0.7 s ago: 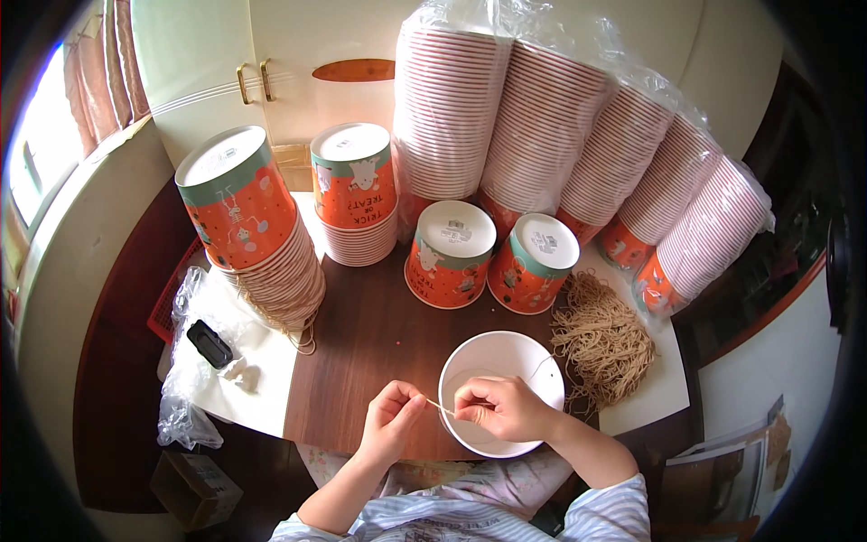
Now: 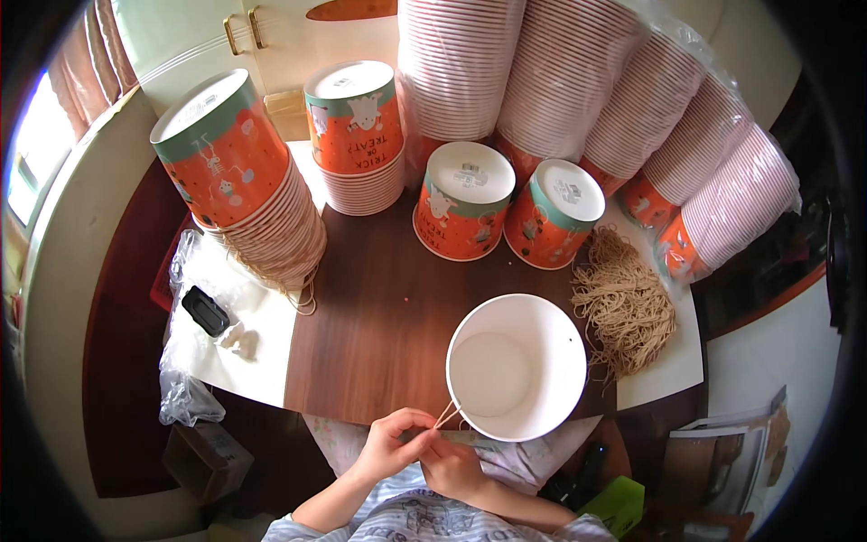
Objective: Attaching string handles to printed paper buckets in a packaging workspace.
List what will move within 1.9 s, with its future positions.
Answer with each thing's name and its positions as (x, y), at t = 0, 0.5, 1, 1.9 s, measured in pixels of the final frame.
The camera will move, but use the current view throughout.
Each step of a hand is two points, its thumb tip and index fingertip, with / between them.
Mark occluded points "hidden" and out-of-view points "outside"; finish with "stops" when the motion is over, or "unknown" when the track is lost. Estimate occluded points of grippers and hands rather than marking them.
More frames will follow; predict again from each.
paper bucket with white interior: (516, 367) (516, 367) (514, 348) (518, 343)
tan string handle: (446, 417) (443, 421) (453, 427) (498, 435)
left hand: (433, 431)/(435, 423) (446, 413)/(451, 412) (463, 406)/(464, 405) (440, 311)/(467, 300)
right hand: (422, 456)/(413, 444) (434, 447)/(430, 444) (443, 454)/(446, 459) (547, 491)/(533, 485)

